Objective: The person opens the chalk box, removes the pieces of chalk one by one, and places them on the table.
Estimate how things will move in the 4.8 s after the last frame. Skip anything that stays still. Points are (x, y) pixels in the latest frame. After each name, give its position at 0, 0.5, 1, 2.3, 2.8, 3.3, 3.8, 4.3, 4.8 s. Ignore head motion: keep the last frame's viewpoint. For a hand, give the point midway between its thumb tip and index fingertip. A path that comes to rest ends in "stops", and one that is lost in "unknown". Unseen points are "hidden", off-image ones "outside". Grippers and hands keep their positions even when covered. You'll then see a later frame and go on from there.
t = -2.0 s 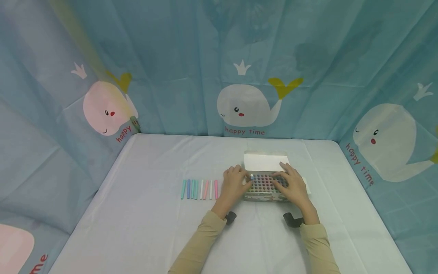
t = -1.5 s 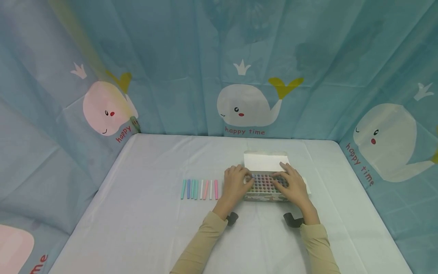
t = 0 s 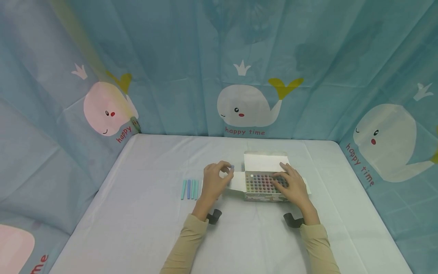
blue chalk stick: (231, 170) (215, 169) (202, 170) (179, 183) (179, 183) (179, 185) (178, 187) stops
left hand: (227, 169) (211, 169) (197, 170) (174, 182) (174, 182) (177, 176) (191, 172) (208, 169) (224, 170)

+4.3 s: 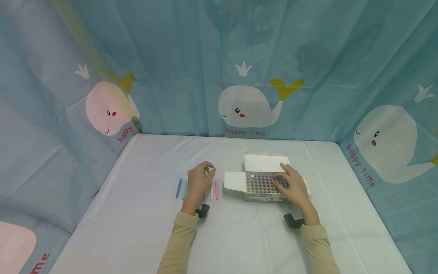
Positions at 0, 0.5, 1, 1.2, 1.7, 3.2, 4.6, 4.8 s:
white chalk stick: (253, 177) (253, 177) (253, 177) (253, 177) (252, 176) (246, 167) (218, 171) (213, 172)
left hand: (209, 169) (224, 170) (237, 173) (241, 174) (248, 177) (243, 167) (216, 170) (211, 172)

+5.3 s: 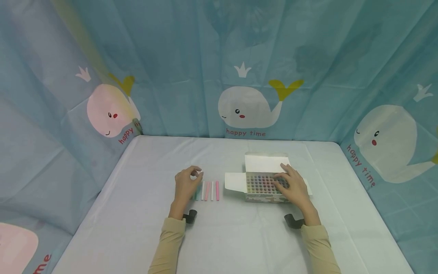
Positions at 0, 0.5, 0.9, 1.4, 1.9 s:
white chalk stick: (198, 174) (184, 176) (177, 179) hidden hidden
left hand: (197, 173) (182, 175) (174, 177) (170, 181) (171, 182)

